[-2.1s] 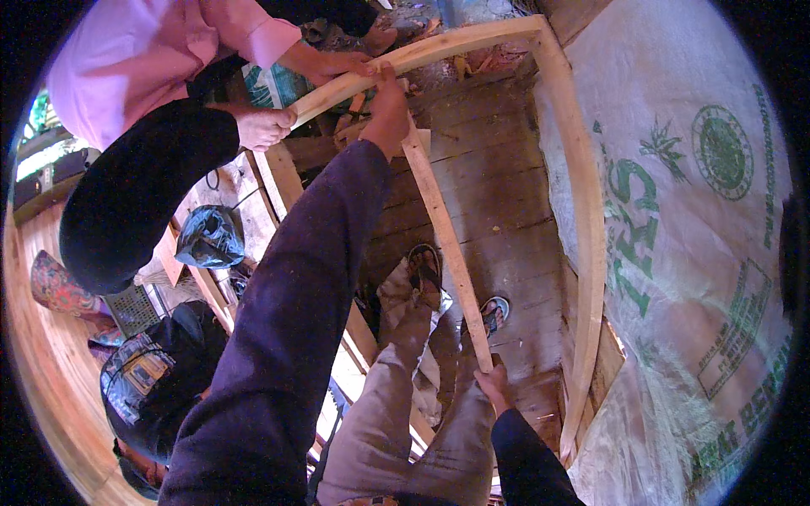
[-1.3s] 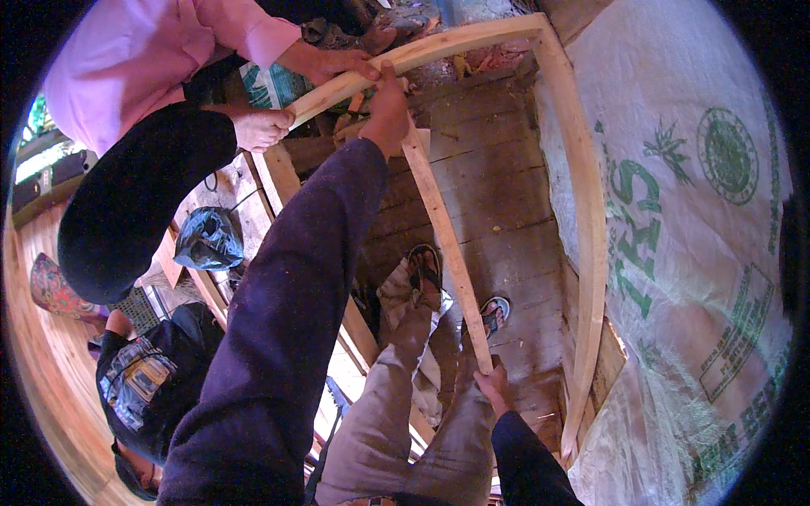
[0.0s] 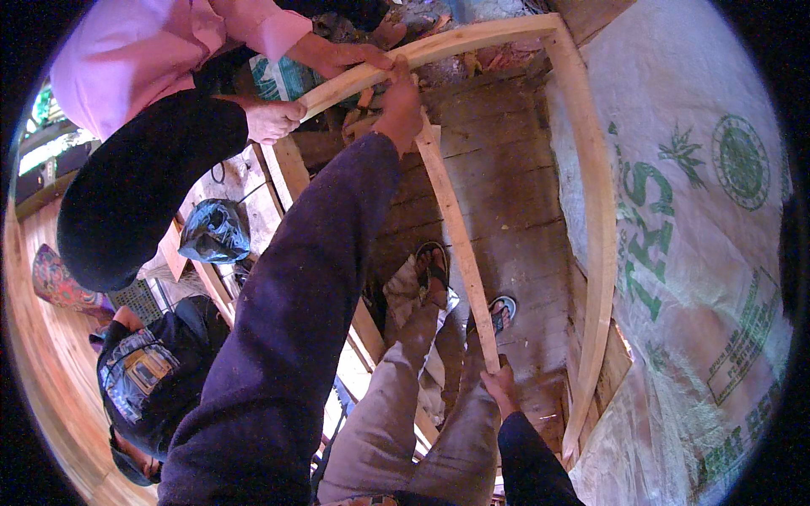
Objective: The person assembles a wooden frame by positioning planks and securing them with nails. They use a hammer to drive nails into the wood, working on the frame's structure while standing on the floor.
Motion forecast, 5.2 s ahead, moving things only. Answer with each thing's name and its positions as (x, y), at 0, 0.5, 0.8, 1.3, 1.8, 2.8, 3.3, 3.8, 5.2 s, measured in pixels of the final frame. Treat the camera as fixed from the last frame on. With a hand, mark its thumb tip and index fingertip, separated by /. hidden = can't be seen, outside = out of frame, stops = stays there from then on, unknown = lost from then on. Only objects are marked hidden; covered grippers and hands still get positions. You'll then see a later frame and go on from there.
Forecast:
left hand: (400, 59)/(410, 88) (421, 102)/(394, 61) (415, 107)/(392, 63) (415, 89)/(389, 64) (431, 103)/(408, 60) (457, 176)/(452, 188) (458, 174)/(458, 193) (458, 176)/(454, 187) (432, 274)/(426, 268)

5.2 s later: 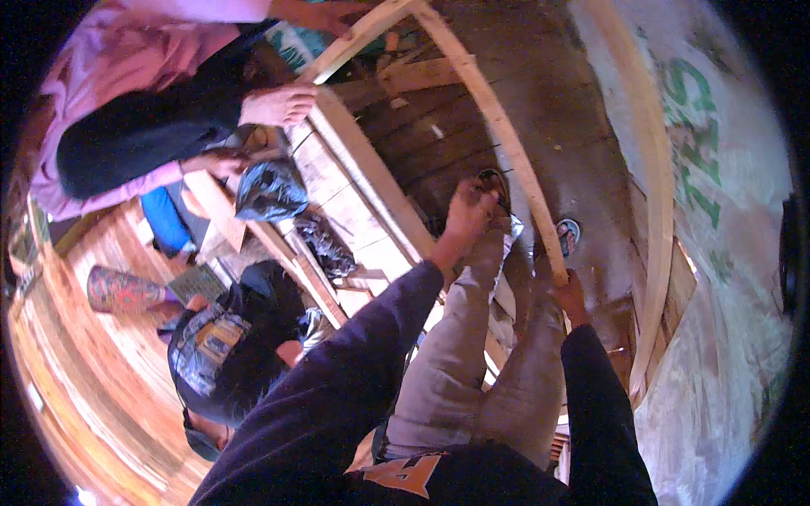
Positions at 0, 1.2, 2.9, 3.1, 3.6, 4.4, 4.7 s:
narrow wooden slat: (516, 154) (568, 126) (533, 226) stops
hammer with wooden handle: hidden (280, 146) (349, 262) (479, 378) (599, 430) (544, 427) (554, 410)
left hand: (494, 194)/(488, 190) (360, 220)/(357, 227) (392, 309)/(400, 307) (456, 348)/(468, 337) (603, 425)/(610, 408) (593, 373)/(592, 362) (585, 360)/(584, 349)
right hand: (548, 286)/(562, 271) (549, 250)/(550, 231) (375, 295)/(387, 274) (478, 397)/(486, 368) (593, 443)/(608, 421) (546, 426)/(544, 428) (554, 410)/(556, 415)

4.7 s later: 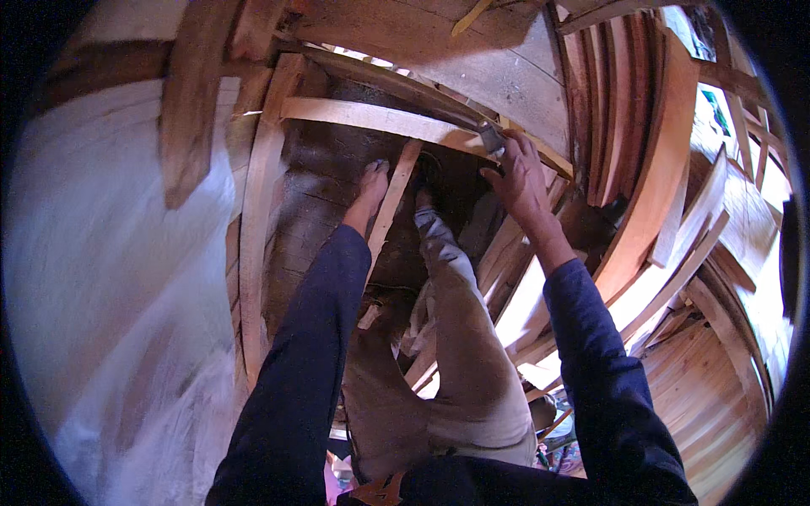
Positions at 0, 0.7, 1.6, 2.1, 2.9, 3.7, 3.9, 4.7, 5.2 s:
narrow wooden slat: (380, 234) (380, 234) (371, 259) (369, 260) (371, 264) (374, 260) (357, 272) (335, 251) (347, 249)
hammer with wooden handle: (499, 158) (485, 158) (535, 195) (564, 206) (552, 214) (490, 239) (477, 229) (482, 214) (479, 217)
left hand: (385, 162)/(385, 163) (377, 159)/(382, 166) (412, 132)/(420, 148) (413, 137)/(414, 153) (415, 139)/(420, 151) (413, 135)/(419, 145) (410, 132)/(421, 152) (404, 121)/(417, 143) (414, 132)/(416, 147)
right hand: (493, 170)/(504, 143) (496, 162)/(493, 149) (526, 175)/(531, 169) (562, 190)/(562, 189) (556, 187)/(555, 188) (478, 218)/(477, 223) (474, 201)/(475, 209) (482, 180)/(484, 189) (482, 182)/(478, 190)

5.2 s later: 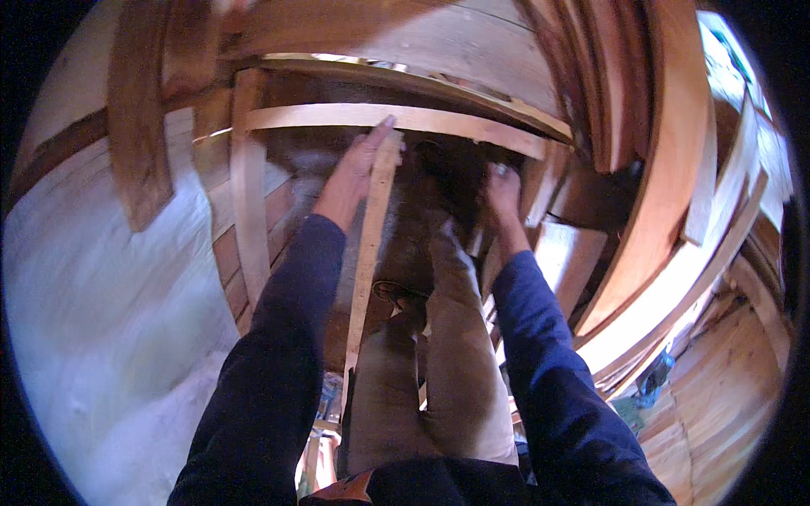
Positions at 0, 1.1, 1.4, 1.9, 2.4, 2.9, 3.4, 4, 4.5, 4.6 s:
narrow wooden slat: (368, 247) (389, 225) (390, 223) (389, 215) (371, 237) stops
hammer with wooden handle: (489, 202) (279, 180) (288, 189) (279, 168) (382, 175) (577, 164) (557, 185) (528, 186) (538, 188) (540, 186)
left hand: (388, 118)/(397, 135) (392, 131)/(382, 150) (408, 129)/(406, 139) (409, 139)/(404, 137) (394, 125)/(398, 129) (397, 120)/(402, 133) (391, 118)/(400, 137) stops
right hand: (486, 164)/(484, 173) (278, 184)/(281, 170) (299, 179)/(290, 162) (294, 181)/(297, 170) (380, 198)/(389, 173) (559, 177)/(592, 153) (541, 200)/(569, 175) (510, 191)/(537, 179) (513, 203)/(524, 202) (515, 205)/(527, 204)

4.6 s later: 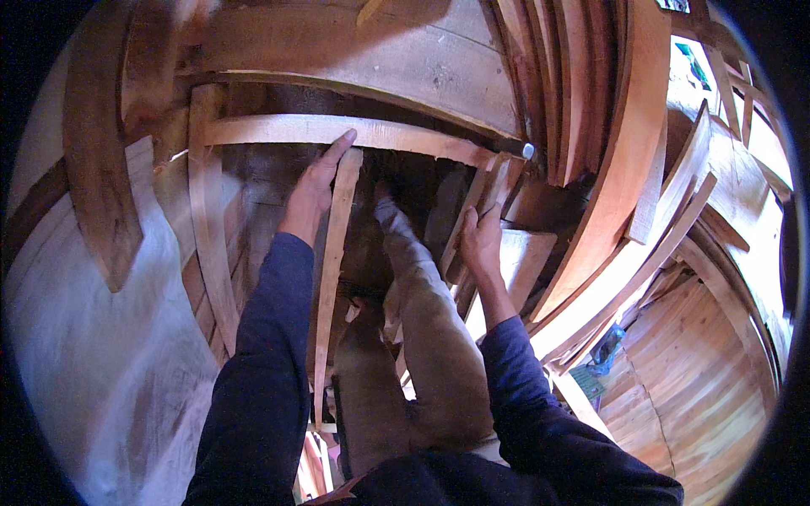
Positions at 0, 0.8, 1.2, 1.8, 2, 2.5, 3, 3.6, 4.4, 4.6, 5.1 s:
narrow wooden slat: (333, 253) (331, 256) (331, 256) (332, 258) (332, 258) (347, 279) (331, 271) (336, 263) (334, 257) (334, 265) (332, 252)
hammer with wooden handle: (494, 192) (490, 192) (492, 202) (477, 204) (487, 198) (504, 214) (511, 209) (536, 195) (532, 191) (518, 238) (430, 221)
left hand: (350, 133)/(358, 149) (345, 137)/(356, 153) (343, 141)/(355, 158) (345, 138)/(356, 152) (349, 136)/(360, 152) (349, 151)/(364, 166) (352, 142)/(357, 149) (353, 143)/(357, 139) (352, 142)/(359, 142) (353, 145)/(358, 140) (353, 147)/(353, 151)
right hand: (470, 211)/(481, 208) (466, 215)/(476, 212) (471, 218)/(476, 215) (457, 216)/(458, 227) (463, 216)/(466, 232) (468, 224)/(467, 239) (486, 252)/(495, 238) (526, 240)/(546, 209) (522, 239)/(537, 210) (502, 279)/(518, 257) (412, 224)/(415, 231)

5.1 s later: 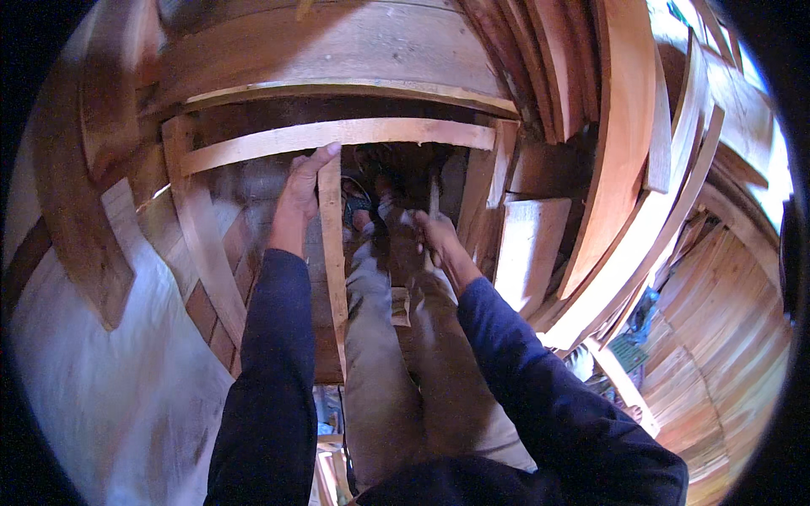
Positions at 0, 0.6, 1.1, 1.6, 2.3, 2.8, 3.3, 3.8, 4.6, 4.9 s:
narrow wooden slat: (334, 259) (331, 264) (332, 266) (337, 275) (337, 275) (337, 275) (337, 275) (337, 275) (333, 258) (339, 227)
hammer with wooden handle: (434, 209) (427, 194) (432, 190) (427, 187) (427, 194) (432, 192) (435, 194) (431, 208) (531, 150) (535, 142)
left hand: (331, 147)/(335, 151) (310, 143)/(317, 142) (308, 140)/(319, 142) (383, 123)/(352, 110) (379, 139)/(381, 119) (379, 135)/(382, 120) (383, 131)/(384, 126) (383, 134)/(388, 123) (303, 111)/(310, 129) (318, 114)/(321, 122)
right hand: (416, 215)/(420, 221) (407, 196)/(414, 199) (411, 202)/(419, 201) (407, 199)/(413, 197) (408, 203)/(411, 198) (414, 208)/(416, 203) (420, 212)/(424, 203) (422, 225)/(422, 229) (532, 208)/(547, 171) (539, 196)/(551, 163)

